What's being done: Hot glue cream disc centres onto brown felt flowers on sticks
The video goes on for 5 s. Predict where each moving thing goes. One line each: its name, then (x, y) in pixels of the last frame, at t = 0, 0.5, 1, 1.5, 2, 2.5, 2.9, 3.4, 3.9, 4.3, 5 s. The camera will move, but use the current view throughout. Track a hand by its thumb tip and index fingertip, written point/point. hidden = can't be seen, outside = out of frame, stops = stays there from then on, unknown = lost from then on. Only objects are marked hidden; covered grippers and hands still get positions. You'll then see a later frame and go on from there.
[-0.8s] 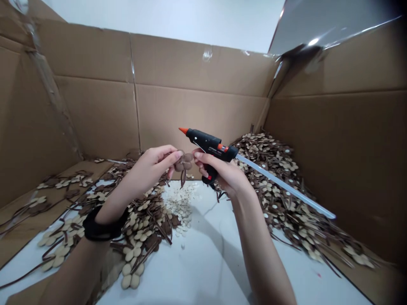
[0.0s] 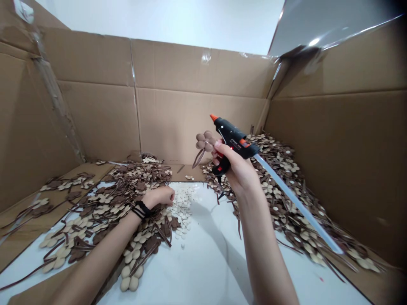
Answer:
black hot glue gun: (233, 138) (221, 141) (207, 147) (203, 147) (204, 159) (238, 142) (235, 134) (211, 150) (194, 163) (194, 163) (200, 148)
brown felt flower: (205, 142) (196, 147) (185, 155) (182, 156) (191, 180) hidden hidden hidden hidden hidden hidden
brown felt flower: hidden hidden hidden hidden hidden hidden (141, 166) (154, 153) (163, 170) (162, 173) (160, 158)
cream disc: hidden (177, 169) (181, 157) (180, 157) (191, 180) hidden hidden hidden hidden hidden hidden
left hand: (171, 205)/(171, 203) (176, 169)/(174, 173) (185, 156)/(173, 161) (182, 154)/(165, 150) (154, 144)/(157, 144) (144, 184)/(141, 184) (139, 161)/(136, 158) (155, 147)/(158, 143) (164, 158)/(171, 162) (164, 160)/(171, 164) (158, 152)/(153, 145)
right hand: (214, 142)/(215, 144) (205, 146)/(203, 148) (193, 152)/(191, 154) (190, 153)/(187, 157) (197, 172)/(198, 174) (227, 137)/(222, 138) (223, 134)/(219, 138) (212, 145)/(200, 167) (197, 153)/(193, 179) (194, 153)/(199, 178) (194, 147)/(194, 161)

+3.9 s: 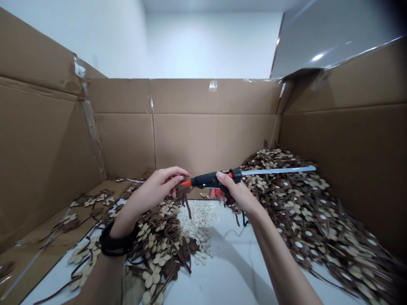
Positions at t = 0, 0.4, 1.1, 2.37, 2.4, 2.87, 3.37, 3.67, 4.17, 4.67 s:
black hot glue gun: (212, 180) (212, 181) (216, 166) (241, 159) (239, 160) (220, 166) (218, 168) (221, 167) (215, 167) (214, 168)
brown felt flower: (183, 187) (182, 190) (179, 176) (220, 161) (218, 161) (202, 171) (199, 174) (202, 174) (198, 174) (198, 175)
left hand: (184, 176)/(190, 180) (184, 178)/(190, 182) (177, 171)/(172, 163) (191, 220)/(192, 219) (191, 218)/(192, 218) (196, 174)/(196, 175) (193, 171)/(194, 173) (194, 170)/(193, 172) (197, 172)/(192, 175) (198, 173)/(188, 173)
right hand: (215, 171)/(212, 197) (212, 171)/(218, 195) (210, 165)/(210, 178) (225, 163)/(228, 164) (224, 164)/(227, 165) (207, 171)/(207, 170) (204, 174)/(204, 174) (204, 174)/(203, 173) (204, 172)/(203, 175) (203, 172)/(202, 176)

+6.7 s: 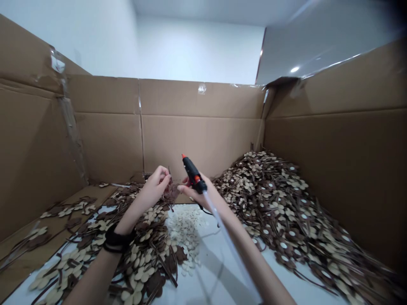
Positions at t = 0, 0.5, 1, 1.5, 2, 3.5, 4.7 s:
black hot glue gun: (194, 175) (203, 170) (207, 168) (207, 173) (206, 172) (202, 170) (207, 167)
brown felt flower: (171, 191) (184, 182) (185, 180) (176, 170) (176, 171) (187, 174) (191, 173)
left hand: (172, 175)/(169, 177) (164, 163)/(166, 164) (185, 182)/(184, 183) (177, 175)/(177, 168) (180, 175)/(183, 168) (180, 178)/(182, 167) (181, 199)/(178, 201)
right hand: (179, 187)/(185, 183) (188, 180)/(193, 178) (194, 174)/(197, 178) (211, 162)/(204, 189) (210, 162)/(209, 188) (193, 177)/(196, 181) (199, 173)/(200, 178)

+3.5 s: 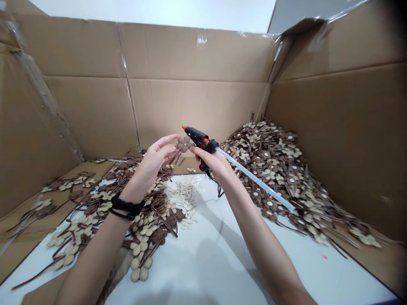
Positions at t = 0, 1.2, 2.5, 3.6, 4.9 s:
black hot glue gun: (200, 140) (206, 136) (196, 141) (232, 130) (217, 145)
brown felt flower: (184, 144) (188, 143) (182, 149) (272, 91) hidden
cream disc: hidden (178, 171) (179, 152) hidden hidden
left hand: (177, 148)/(178, 137) (179, 170)/(176, 172) (181, 149)/(172, 151) unknown
right hand: (191, 147)/(194, 152) (197, 143)/(198, 148) (189, 149)/(188, 153) (223, 127)/(218, 133) (229, 129)/(216, 158)

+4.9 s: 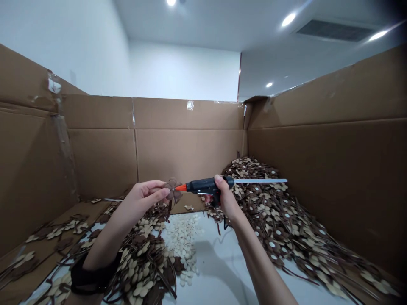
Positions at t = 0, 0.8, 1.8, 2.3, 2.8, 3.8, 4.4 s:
black hot glue gun: (207, 186) (202, 173) (217, 169) (207, 174) (200, 178) (203, 175) (199, 180)
brown felt flower: (173, 190) (186, 183) (197, 172) (190, 181) (185, 188) (189, 185) (184, 195)
cream disc: hidden hidden hidden (175, 192) (182, 187) (185, 183) (184, 196)
left hand: (171, 189)/(173, 192) (174, 186)/(179, 190) (176, 220)/(175, 217) (177, 190)/(176, 190) (178, 190)/(182, 189) (178, 192)/(186, 186) (159, 174)/(157, 174)
right hand: (214, 174)/(208, 197) (193, 181)/(195, 188) (204, 173)/(204, 176) (196, 179)/(194, 182) (190, 185)/(188, 189) (193, 182)/(191, 185) (193, 195)/(192, 196)

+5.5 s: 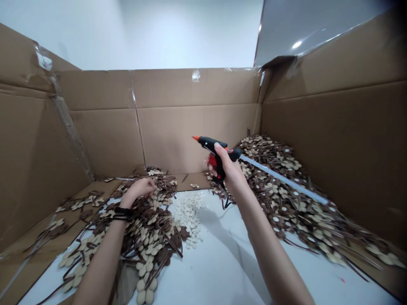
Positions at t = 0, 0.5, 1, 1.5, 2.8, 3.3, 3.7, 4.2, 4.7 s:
black hot glue gun: (215, 147) (202, 166) (199, 166) (199, 168) (216, 150) (204, 156) (204, 155) (204, 155) (207, 153)
brown felt flower: hidden (166, 168) (166, 172) (167, 169) (197, 155) (188, 166) (190, 168) (189, 167) hidden
cream disc: hidden hidden hidden hidden hidden (176, 160) (186, 165) (187, 164) hidden
left hand: (156, 189)/(155, 189) (171, 172)/(165, 164) (171, 175)/(169, 166) (167, 172)/(169, 162) (182, 206)/(179, 207) (176, 161)/(175, 160) (184, 167)/(185, 165) (182, 169)/(188, 167) (161, 179)/(163, 179)
right hand: (216, 143)/(208, 161) (209, 151)/(201, 180) (204, 152)/(204, 180) (195, 159)/(208, 178) (204, 155)/(202, 156) (195, 162)/(193, 164) unknown

